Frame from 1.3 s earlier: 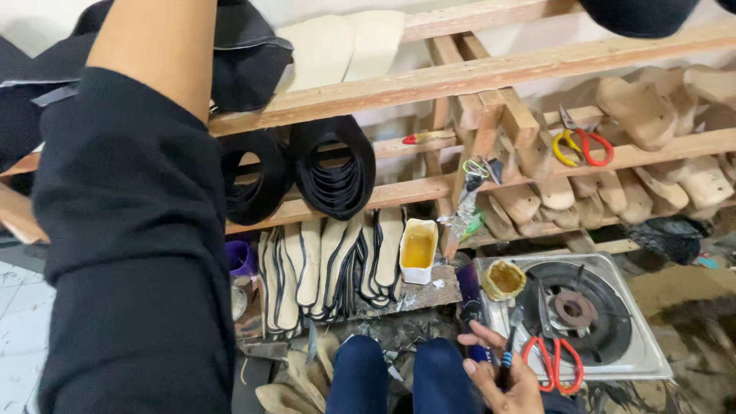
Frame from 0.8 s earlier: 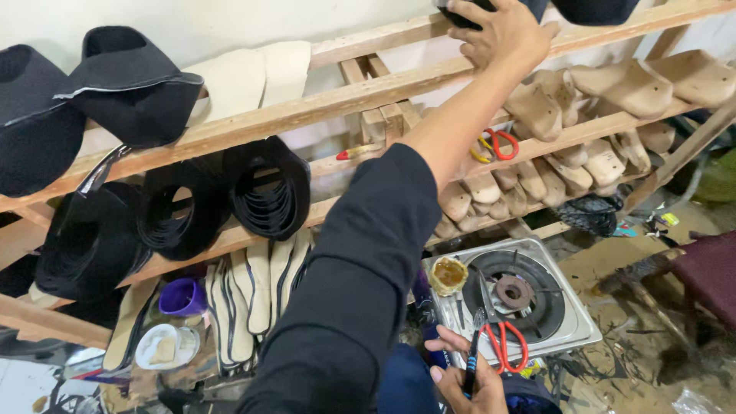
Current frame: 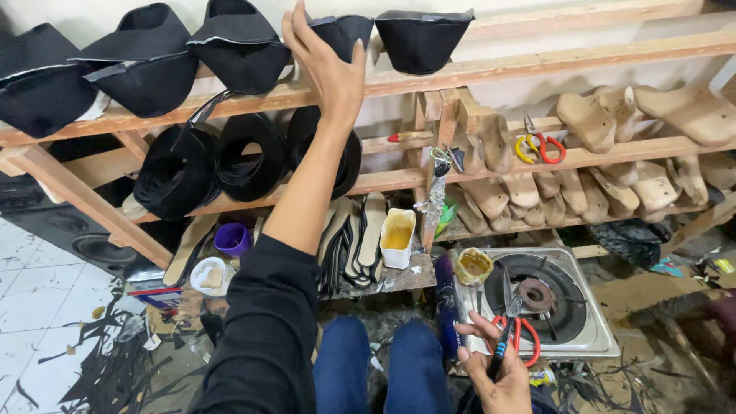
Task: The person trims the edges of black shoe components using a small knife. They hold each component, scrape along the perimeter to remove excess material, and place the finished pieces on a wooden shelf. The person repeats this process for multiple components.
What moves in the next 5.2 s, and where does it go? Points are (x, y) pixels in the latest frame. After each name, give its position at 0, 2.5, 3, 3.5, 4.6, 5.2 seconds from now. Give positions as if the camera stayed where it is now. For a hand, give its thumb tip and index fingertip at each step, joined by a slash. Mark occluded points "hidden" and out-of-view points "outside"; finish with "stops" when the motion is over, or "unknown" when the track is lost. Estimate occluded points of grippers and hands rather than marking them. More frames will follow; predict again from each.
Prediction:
blue and black glue brush: (504, 339) hidden hidden (486, 165) (381, 325) (383, 319)
black shaped shoe upper: (422, 40) (343, 64) stops

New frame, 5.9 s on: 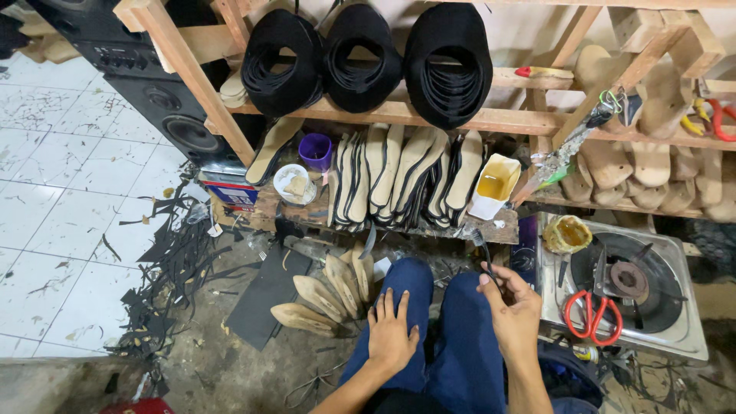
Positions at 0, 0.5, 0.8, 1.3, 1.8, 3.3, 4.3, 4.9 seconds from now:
blue and black glue brush: (488, 262) (521, 265) (539, 272) (575, 287) (597, 262) (594, 273) (595, 269) (583, 262)
stack of black shoe uppers: (447, 64) (447, 64) (453, 59) (481, 85) (534, 225) (498, 240) stops
left hand: (416, 330)/(402, 293) (449, 154)/(440, 110) (480, 125)/(470, 65) (477, 145)/(468, 109) (485, 315)/(473, 258) (462, 310)/(453, 264) (454, 307)/(449, 275) (456, 311)/(453, 278)
right hand: (483, 278)/(485, 265) (515, 282)/(517, 270) (532, 288)/(537, 275) (549, 286)/(552, 272) (533, 261)/(545, 257) (537, 267)/(534, 259) (546, 262)/(547, 245) (542, 266)/(547, 248)

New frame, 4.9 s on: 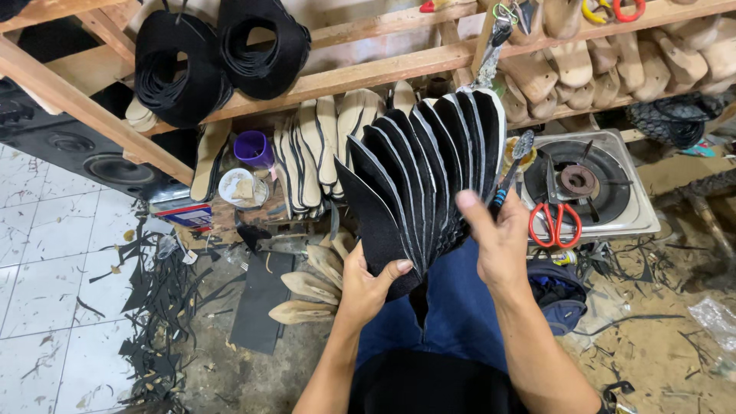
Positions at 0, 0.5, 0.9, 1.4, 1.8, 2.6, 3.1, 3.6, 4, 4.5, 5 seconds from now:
blue and black glue brush: (508, 178) (508, 185) (500, 185) (532, 193) (587, 206) (619, 204) (624, 204) (581, 204) (494, 219) (462, 231) (461, 237)
stack of black shoe uppers: (423, 184) (426, 186) (426, 184) (390, 121) (343, 20) (367, 13) (363, 7) (364, 18) stops
left hand: (407, 261)/(399, 231) (417, 266)/(407, 235) (420, 262)/(410, 232) (413, 179)/(394, 143) (396, 40)/(370, 33) (398, 41)/(383, 12) (419, 7)/outside (423, 62)/(413, 36) (401, 278)/(380, 249) (393, 284)/(370, 255) (397, 288)/(376, 257)
right hand: (473, 194)/(475, 175) (441, 207)/(478, 163) (426, 218)/(471, 164) (479, 201)/(506, 168) (539, 205)/(555, 179) (569, 209)/(581, 186) (570, 206)/(580, 188) (538, 210)/(544, 191) (486, 223)/(475, 220) (459, 241)/(453, 239) (458, 242)/(451, 243)

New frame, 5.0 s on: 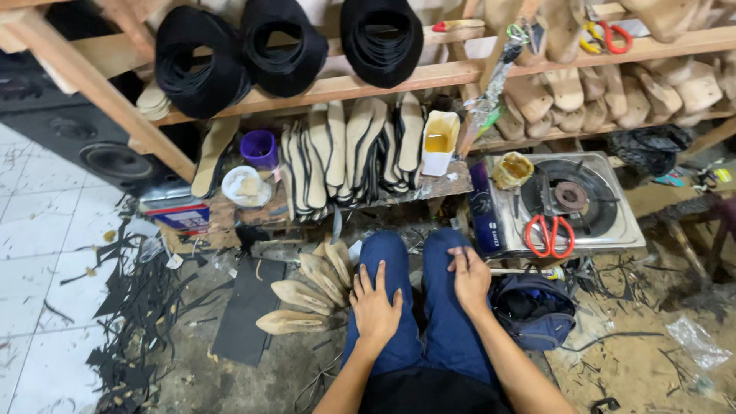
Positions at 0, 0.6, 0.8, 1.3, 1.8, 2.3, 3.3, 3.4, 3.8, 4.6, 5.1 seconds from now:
blue and black glue brush: (462, 244) (451, 242) (457, 242) (451, 241) (465, 234) (463, 238) (488, 201) (492, 199) (479, 218) (468, 216) (534, 177)
black shoe upper with white edge: hidden hidden hidden hidden (381, 36) (373, 53) (403, 291) (389, 272) (388, 281) (392, 282) (369, 280)
left hand: (398, 292)/(379, 261) (398, 287)/(378, 258) (401, 287)/(382, 258) (383, 157)/(372, 143) (379, 45)/(385, 54) (369, 93)/(377, 92) (405, 239)/(402, 241) (410, 245)/(400, 242) (415, 236)/(411, 231) (434, 256)/(422, 222) (399, 260)/(394, 233)
right hand: (460, 248)/(452, 250) (452, 246)/(445, 251) (458, 248)/(451, 252) (455, 244)/(448, 247) (464, 240)/(458, 243) (462, 240)/(455, 242) (451, 219)/(449, 217) (452, 221)/(450, 218) (442, 234)/(437, 228) (452, 235)/(460, 224) (536, 182)/(535, 178)

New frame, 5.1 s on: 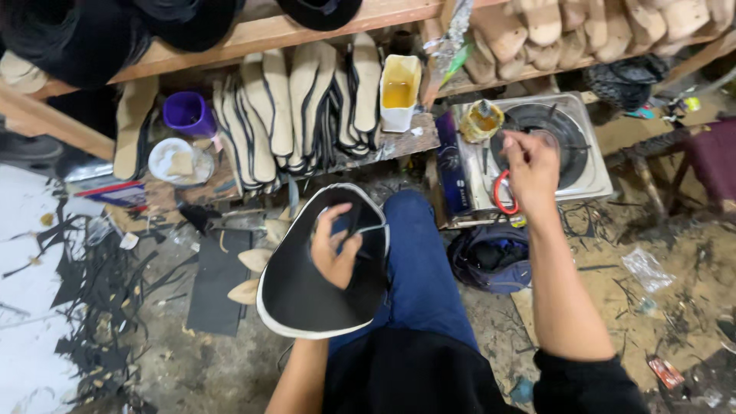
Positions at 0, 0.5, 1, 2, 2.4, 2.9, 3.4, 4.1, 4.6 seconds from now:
blue and black glue brush: (501, 130) (503, 120) (532, 119) (374, 221) (379, 218) (369, 226) (371, 221) (376, 247) (377, 244)
black shoe upper with white edge: (324, 262) (322, 268) (318, 264) (329, 226) (344, 226) (334, 233) (339, 244) (344, 244) (345, 240)
left hand: (357, 236)/(348, 207) (350, 248)/(343, 224) (343, 245)/(334, 223) (349, 226)/(346, 206) (350, 227)/(346, 202) (341, 226)/(335, 198) (346, 233)/(341, 212) (341, 230)/(329, 209) (343, 232)/(327, 210)
right hand: (504, 136)/(503, 131) (502, 124)/(502, 123) (530, 120)/(535, 129) (391, 231)/(382, 218) (395, 224)/(380, 213) (388, 231)/(379, 228) (388, 230)/(376, 226) (397, 246)/(387, 244) (397, 243)/(389, 240)

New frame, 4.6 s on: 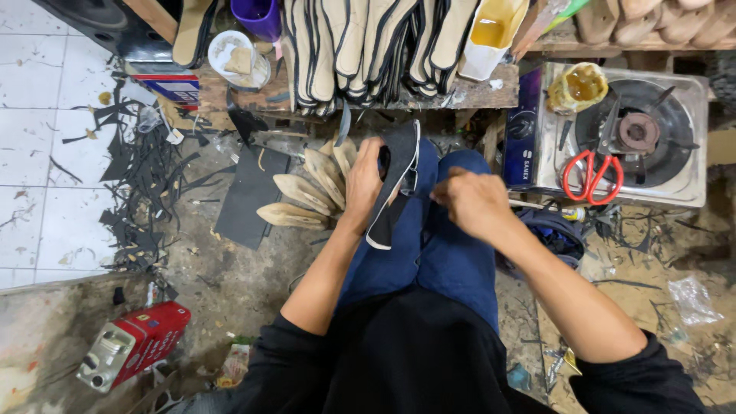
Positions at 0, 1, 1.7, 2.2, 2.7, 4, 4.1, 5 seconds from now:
blue and black glue brush: (425, 194) (425, 155) (457, 148) (600, 97) (639, 69) (410, 166) (406, 180) (411, 186)
black shoe upper with white edge: (393, 182) (395, 174) (370, 177) (364, 187) (369, 189) (370, 197) stops
left hand: (394, 172)/(383, 145) (391, 173)/(384, 141) (386, 171)/(374, 134) (386, 163)/(364, 141) (386, 163)/(367, 142) (389, 181)/(376, 144) stops
right hand: (448, 198)/(439, 193) (436, 171)/(427, 162) (475, 168)/(469, 156) (609, 109)/(611, 99) (644, 88)/(638, 86) (429, 188)/(418, 173) (433, 198)/(415, 181) (442, 205)/(427, 193)

